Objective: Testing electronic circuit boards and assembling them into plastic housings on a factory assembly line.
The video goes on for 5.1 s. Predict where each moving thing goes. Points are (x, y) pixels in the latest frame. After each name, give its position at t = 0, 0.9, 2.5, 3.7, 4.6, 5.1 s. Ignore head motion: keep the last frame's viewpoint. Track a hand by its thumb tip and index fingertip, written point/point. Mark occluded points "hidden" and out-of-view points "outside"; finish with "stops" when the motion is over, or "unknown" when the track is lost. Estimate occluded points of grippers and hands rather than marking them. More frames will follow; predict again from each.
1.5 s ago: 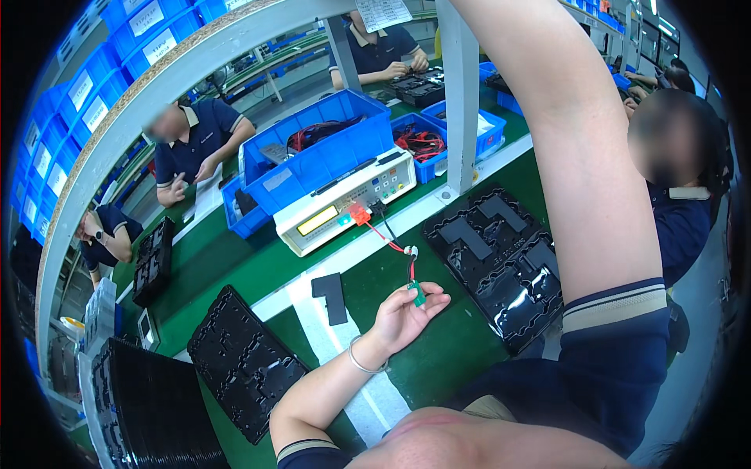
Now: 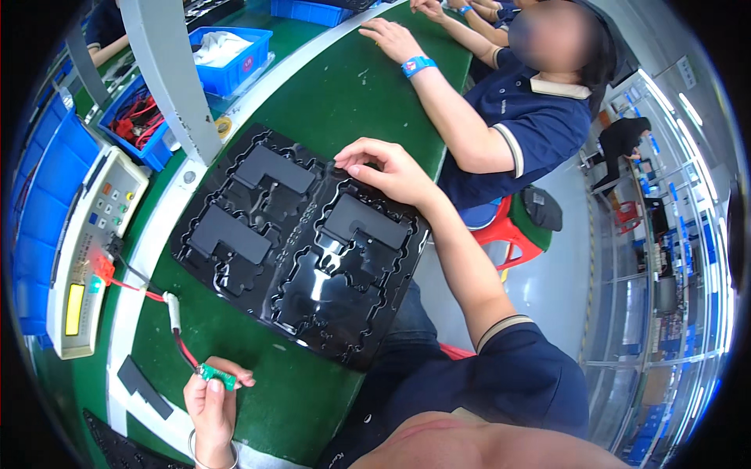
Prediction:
green test circuit board with leads: (218, 376) (222, 377) (229, 356) (228, 350) stops
left hand: (211, 379)/(234, 382) (222, 380)/(240, 376) (228, 361)/(247, 355) (230, 356)/(246, 365) (235, 357)/(253, 356) (231, 352)/(244, 364)
right hand: (351, 168)/(340, 160) (354, 171)/(340, 158) (594, 415)/(608, 436) outside outside (268, 463)/outside

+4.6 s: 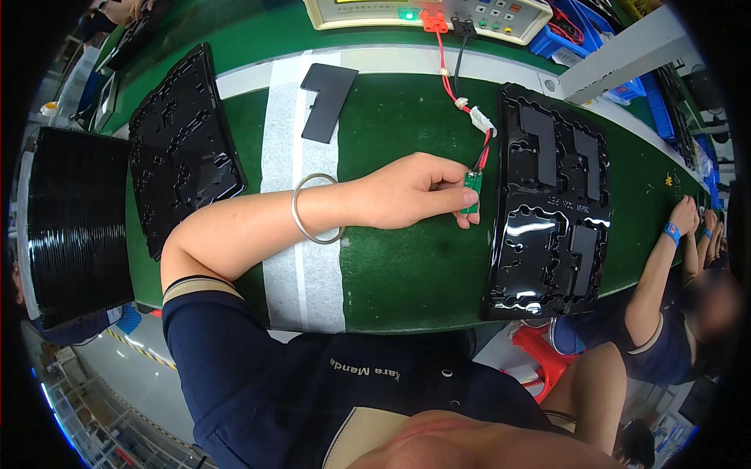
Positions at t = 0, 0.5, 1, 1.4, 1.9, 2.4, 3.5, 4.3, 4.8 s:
green test circuit board with leads: (472, 192) (475, 188) (471, 190) (473, 183) (445, 181) (437, 179) stops
left hand: (470, 198)/(470, 214) (475, 192)/(458, 208) (478, 193)/(472, 209) (478, 188)/(476, 206) (449, 182)/(444, 199) (439, 176)/(435, 193) stops
right hand: outside (469, 295)/(455, 268) (529, 296)/(518, 289) (651, 170)/(653, 174) (623, 168)/(626, 179) (610, 166)/(627, 151) (643, 180)/(661, 152) (638, 175)/(655, 145) (630, 173)/(651, 145)

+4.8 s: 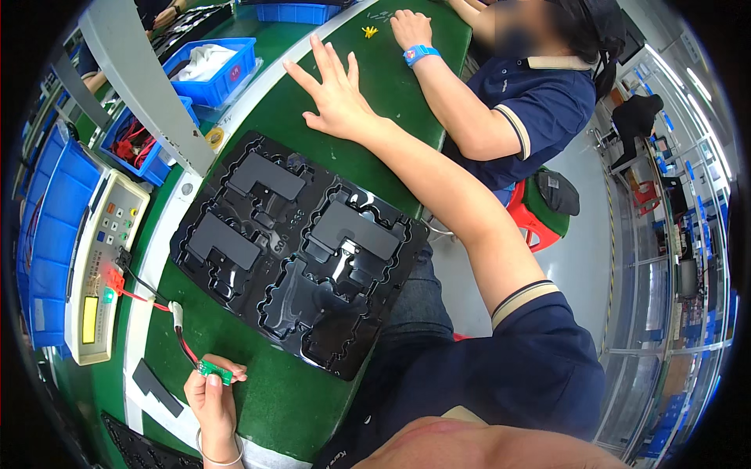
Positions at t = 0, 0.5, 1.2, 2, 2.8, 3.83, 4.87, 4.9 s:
left hand: (211, 374)/(229, 374) (211, 373)/(229, 372) (216, 375)/(235, 372) (206, 371)/(225, 359) (211, 369)/(218, 367) (215, 383)/(227, 362) stops
right hand: (317, 98)/(285, 66) (309, 107)/(280, 71) (299, 118)/(280, 85) (263, 104)/(243, 84) (279, 83)/(274, 68) (267, 101)/(270, 96) (272, 91)/(292, 90) (269, 92)/(289, 91)

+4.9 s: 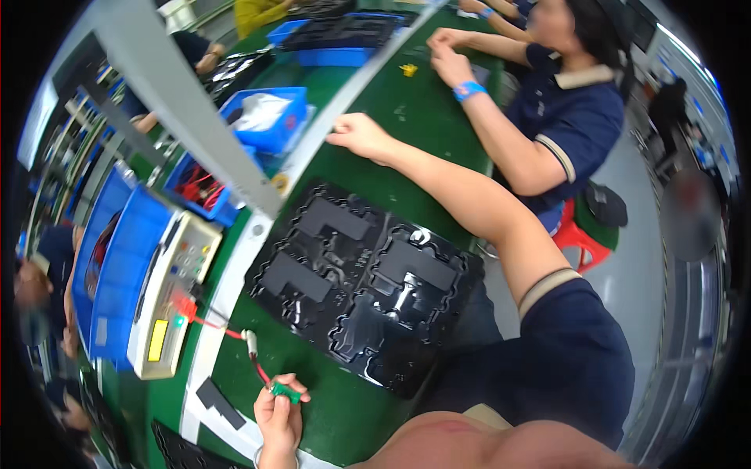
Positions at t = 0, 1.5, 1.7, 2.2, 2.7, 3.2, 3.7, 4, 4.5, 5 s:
green test circuit board with leads: (286, 393) (289, 392) (290, 392) (296, 385) (303, 379) stops
black L-shaped module: hidden (411, 111) (411, 111) (407, 105) (297, 258) (261, 379) (264, 369) (266, 364) (264, 370) (376, 302)
left hand: (287, 399)/(296, 379) (288, 390)/(291, 390) (283, 391)/(297, 391) (294, 386)/(304, 392) (305, 383)/(308, 370) (296, 381)/(309, 379) (300, 380)/(311, 374) (300, 381)/(310, 376) (299, 379)/(308, 373) (302, 379)/(309, 380)
right hand: (335, 137)/(354, 136) (335, 166)/(346, 154) (345, 134)/(350, 127) (412, 118)/(419, 86) (336, 258)/(314, 231) (299, 376)/(282, 361) (302, 371)/(286, 352) (306, 367)/(287, 349) (300, 369)/(288, 348) (405, 304)/(381, 267)

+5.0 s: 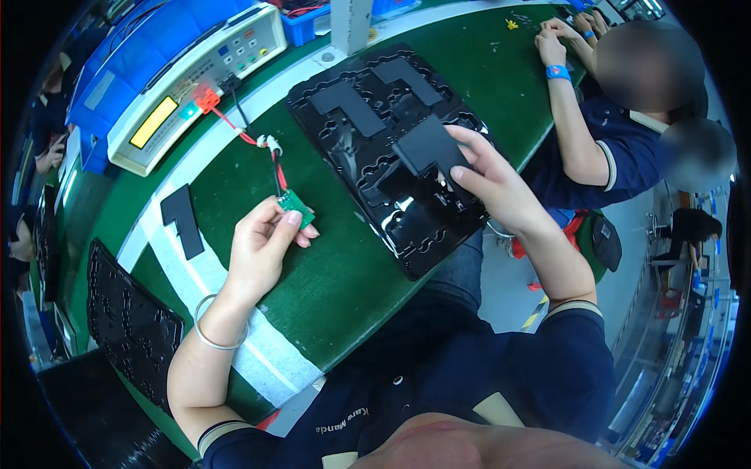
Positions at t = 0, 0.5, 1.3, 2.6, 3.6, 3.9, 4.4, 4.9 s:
green test circuit board with leads: (296, 210) (295, 213) (291, 218) (294, 208) (310, 201) (312, 202) (296, 210) (281, 218)
black L-shaped module: (432, 148) (412, 184) (410, 185) (479, 186) hidden hidden hidden hidden
black plastic tray with modules: (390, 152) (390, 152) (403, 152) (424, 132) (115, 19) (125, 20) (142, 17) (142, 17)
left hand: (298, 214)/(304, 220) (290, 215)/(300, 218) (286, 221)/(298, 223) (294, 209)/(305, 215) (307, 206)/(312, 222) (311, 208)/(316, 222) (315, 221)/(320, 225) (289, 233)/(295, 236)
right hand: (450, 171)/(440, 128) (429, 205)/(421, 161) (440, 264)/(453, 215) (532, 215)/(554, 224) outside outside (168, 189)/(173, 183) (408, 348)/(436, 259)

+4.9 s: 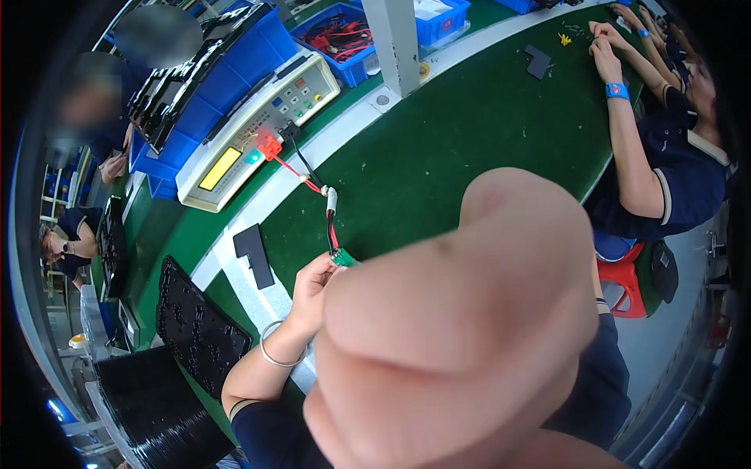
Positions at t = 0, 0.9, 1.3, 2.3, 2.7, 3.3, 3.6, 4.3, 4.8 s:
green test circuit board with leads: (344, 259) (385, 234) (402, 223) stops
empty black plastic tray: (199, 326) (199, 326) (199, 321) (214, 318) (172, 329) (568, 180) (523, 202) (490, 171) (490, 171)
left hand: (352, 268)/(358, 270) (344, 266)/(346, 283) (198, 358)/(182, 365) (187, 354)/(184, 361) (170, 401)/(155, 396) (376, 331)/(385, 315) (355, 287)/(361, 281) (369, 260)/(364, 259) (383, 267)/(378, 266)
right hand: (367, 428)/(399, 386) (357, 357)/(367, 367) (325, 231)/(320, 237) (314, 194)/(315, 198) (297, 295)/(236, 274) (630, 190)/(623, 133) (581, 179)/(571, 144) (550, 208)/(539, 171) (525, 326)/(506, 308)

